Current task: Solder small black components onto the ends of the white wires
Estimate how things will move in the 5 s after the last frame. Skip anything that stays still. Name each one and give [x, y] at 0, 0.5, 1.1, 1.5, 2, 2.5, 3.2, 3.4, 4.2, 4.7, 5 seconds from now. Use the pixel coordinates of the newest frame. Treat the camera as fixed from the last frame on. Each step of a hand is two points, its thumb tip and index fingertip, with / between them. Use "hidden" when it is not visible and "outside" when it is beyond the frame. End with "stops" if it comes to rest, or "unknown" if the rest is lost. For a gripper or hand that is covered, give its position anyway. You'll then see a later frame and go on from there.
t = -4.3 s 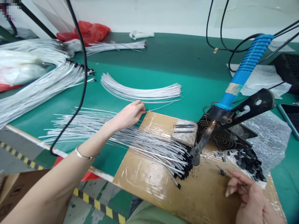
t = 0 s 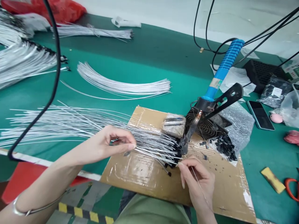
pair of white wires: [110, 134] [106, 132] [115, 136] [113, 136] [118, 135] [119, 136] stops
thin silver solder wire: [198, 182] [198, 179] [198, 188] [202, 181] [205, 180] [201, 174] [203, 172] [203, 172] [203, 170] [202, 170] [200, 172]
left hand: [136, 146]/[131, 154] [137, 148]/[131, 157] [172, 162]/[174, 167] [176, 154]/[173, 162] [177, 152]/[174, 160] [180, 154]/[176, 162] [179, 157]/[174, 165] [178, 155]/[173, 164] [174, 154]/[176, 163] [176, 153]/[176, 160] [177, 154]/[176, 160]
right hand: [180, 162]/[177, 171] [180, 158]/[179, 168] [179, 164]/[178, 173] [220, 168]/[203, 172] [193, 156]/[181, 157] [182, 157]/[180, 155] [183, 158]/[177, 161] [183, 157]/[176, 159] [187, 154]/[180, 157] [188, 154]/[180, 155] [185, 158]/[180, 157]

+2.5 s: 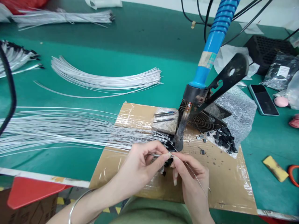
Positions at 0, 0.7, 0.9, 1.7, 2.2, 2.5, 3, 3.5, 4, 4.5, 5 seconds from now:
pair of white wires: [91, 142] [92, 143] [92, 143] [92, 143] [92, 144] [93, 144] [94, 145] [93, 145] [94, 148] [95, 147] [96, 146]
thin silver solder wire: [195, 176] [198, 173] [198, 173] [198, 172] [197, 172] [196, 173] [196, 172] [199, 171] [197, 173] [222, 182] [222, 179]
left hand: [171, 154]/[168, 163] [171, 157]/[167, 167] [170, 155]/[166, 165] [166, 154]/[168, 163] [169, 153]/[169, 160] [170, 153]/[169, 160] [170, 153]/[171, 162] [169, 154]/[170, 162] [169, 154]/[170, 163] [169, 153]/[171, 158] [168, 152]/[170, 160]
right hand: [174, 157]/[172, 155] [176, 159]/[169, 161] [176, 158]/[169, 159] [178, 155]/[173, 158] [180, 155]/[172, 155] [177, 158]/[173, 157] [177, 158]/[174, 158] [178, 157]/[174, 160] [177, 158]/[172, 159] [203, 150]/[203, 153] [200, 153]/[200, 150]

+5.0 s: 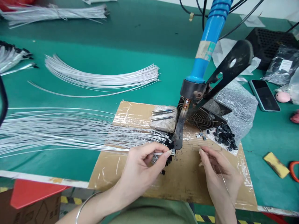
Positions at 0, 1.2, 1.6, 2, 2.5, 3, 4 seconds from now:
pair of white wires: [91, 147] [93, 147] [94, 146] [95, 144] [94, 141] [95, 138] [93, 138]
thin silver solder wire: [222, 177] [201, 172] [200, 172] [203, 181] [199, 175] [203, 171] [202, 172]
small black component: [201, 149] [175, 154] [175, 154] [176, 151] [176, 145] [176, 142] [176, 142]
left hand: [167, 151]/[169, 159] [170, 154]/[170, 163] [170, 154]/[170, 163] [172, 151]/[170, 158] [170, 146]/[170, 152] [171, 142]/[169, 147] [170, 141]/[168, 147]
right hand: [200, 151]/[200, 148] [176, 152]/[175, 153] [177, 151]/[175, 152] [193, 153]/[186, 139] [186, 153]/[187, 166] [185, 150]/[190, 164] [185, 150]/[187, 163]

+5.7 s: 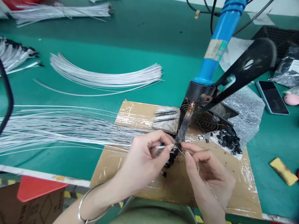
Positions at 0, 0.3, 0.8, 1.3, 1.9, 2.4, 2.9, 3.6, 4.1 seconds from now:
pair of white wires: [93, 141] [94, 141] [93, 141] [91, 142] [90, 142] [90, 142] [90, 142] [90, 142] [86, 142]
thin silver solder wire: [205, 180] [201, 181] [197, 184] [197, 184] [197, 184] [196, 183] [196, 182] [194, 182] [243, 181]
left hand: [172, 145]/[172, 152] [173, 147]/[173, 153] [171, 146]/[171, 154] [171, 147]/[171, 154] [171, 147]/[172, 155] [170, 147]/[172, 155] [169, 147]/[172, 155] [167, 148]/[169, 156] [150, 134]/[156, 134]
right hand: [187, 154]/[189, 168] [186, 156]/[186, 167] [184, 156]/[183, 166] [182, 156]/[183, 164] [182, 156]/[183, 162] [182, 155]/[182, 161] [184, 153]/[183, 161] [182, 156]/[182, 165] [224, 154]/[225, 158]

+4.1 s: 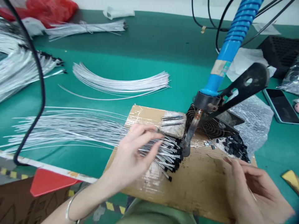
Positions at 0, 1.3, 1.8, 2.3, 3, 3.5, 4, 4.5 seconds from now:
pair of white wires: hidden [93, 105] [115, 139] [114, 138] [109, 141] [107, 143] stops
thin silver solder wire: [250, 190] [266, 199] [211, 201] [201, 194] [201, 193] [206, 189] [213, 177] [206, 190]
left hand: [157, 137]/[163, 137] [138, 114]/[133, 119] [153, 156]/[148, 166] [169, 165]/[168, 175] [174, 167]/[171, 174] [179, 170]/[173, 180] [178, 163]/[172, 170] [178, 161]/[172, 169]
right hand: [230, 161]/[231, 165] [252, 163]/[242, 164] [186, 170]/[181, 180] [180, 168]/[178, 179] [179, 169]/[179, 179] [185, 166]/[180, 183] [226, 170]/[196, 165] [184, 165]/[177, 165]

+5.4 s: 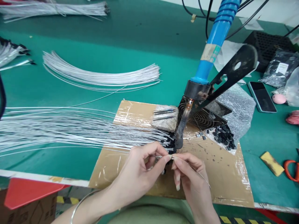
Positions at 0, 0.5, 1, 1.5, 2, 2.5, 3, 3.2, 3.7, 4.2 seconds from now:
pair of white wires: [91, 141] [91, 142] [92, 147] [92, 147] [93, 146] [93, 142] [93, 143] [93, 144] [94, 145] [94, 149]
left hand: [169, 155]/[165, 165] [168, 153]/[167, 164] [168, 152]/[168, 161] [168, 152]/[169, 161] [167, 153]/[170, 162] [167, 155]/[171, 164] [168, 154]/[171, 164] [169, 155]/[170, 166] [168, 154]/[170, 162] [173, 153]/[171, 161]

